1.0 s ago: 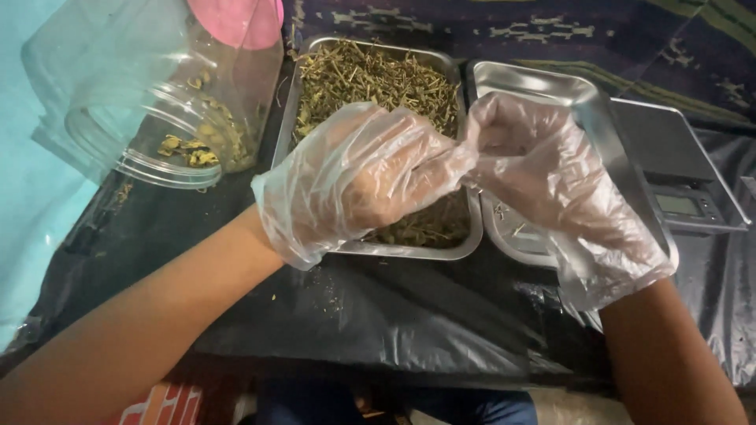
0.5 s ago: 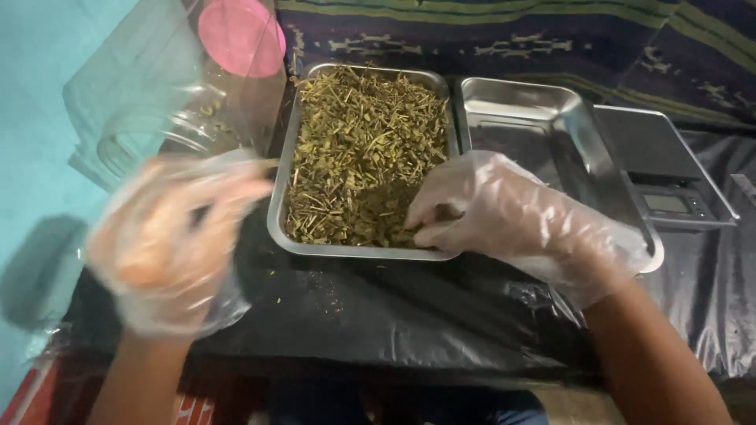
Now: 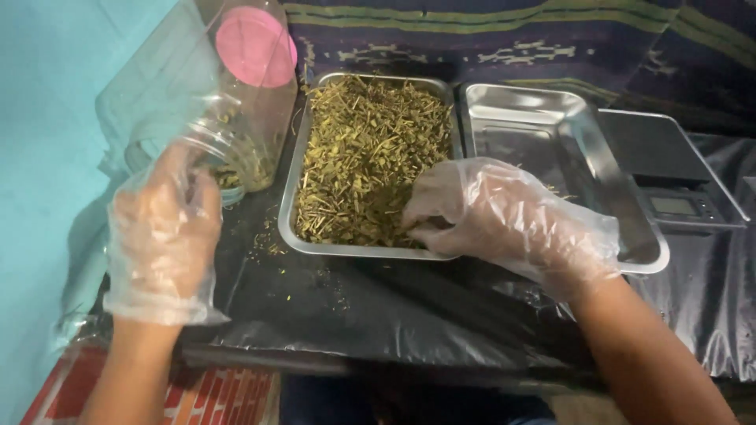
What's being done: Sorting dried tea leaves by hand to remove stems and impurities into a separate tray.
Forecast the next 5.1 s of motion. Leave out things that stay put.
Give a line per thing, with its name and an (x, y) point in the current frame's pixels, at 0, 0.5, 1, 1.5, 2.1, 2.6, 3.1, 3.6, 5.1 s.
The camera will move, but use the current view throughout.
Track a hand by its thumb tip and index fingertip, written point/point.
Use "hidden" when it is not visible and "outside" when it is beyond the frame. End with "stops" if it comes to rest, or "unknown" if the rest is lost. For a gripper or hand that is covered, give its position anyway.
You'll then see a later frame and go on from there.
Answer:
small dried tea leaf piece: hidden hidden (402, 198) (220, 173) hidden hidden hidden hidden hidden
left hand: (189, 164)/(202, 141) (416, 227)/(405, 185) (391, 208)/(392, 193) (219, 171)/(206, 167) (408, 170)/(404, 160) (375, 149)/(370, 136) (382, 146)/(384, 150) (385, 152)/(365, 173) (376, 147)/(372, 164)
right hand: (414, 235)/(407, 222) (411, 195)/(418, 197) (421, 180)/(425, 184) (431, 192)/(428, 174) (421, 173)/(424, 167) (438, 151)/(435, 144) (438, 169)/(420, 156) (435, 142)/(435, 138) (439, 171)/(430, 162)

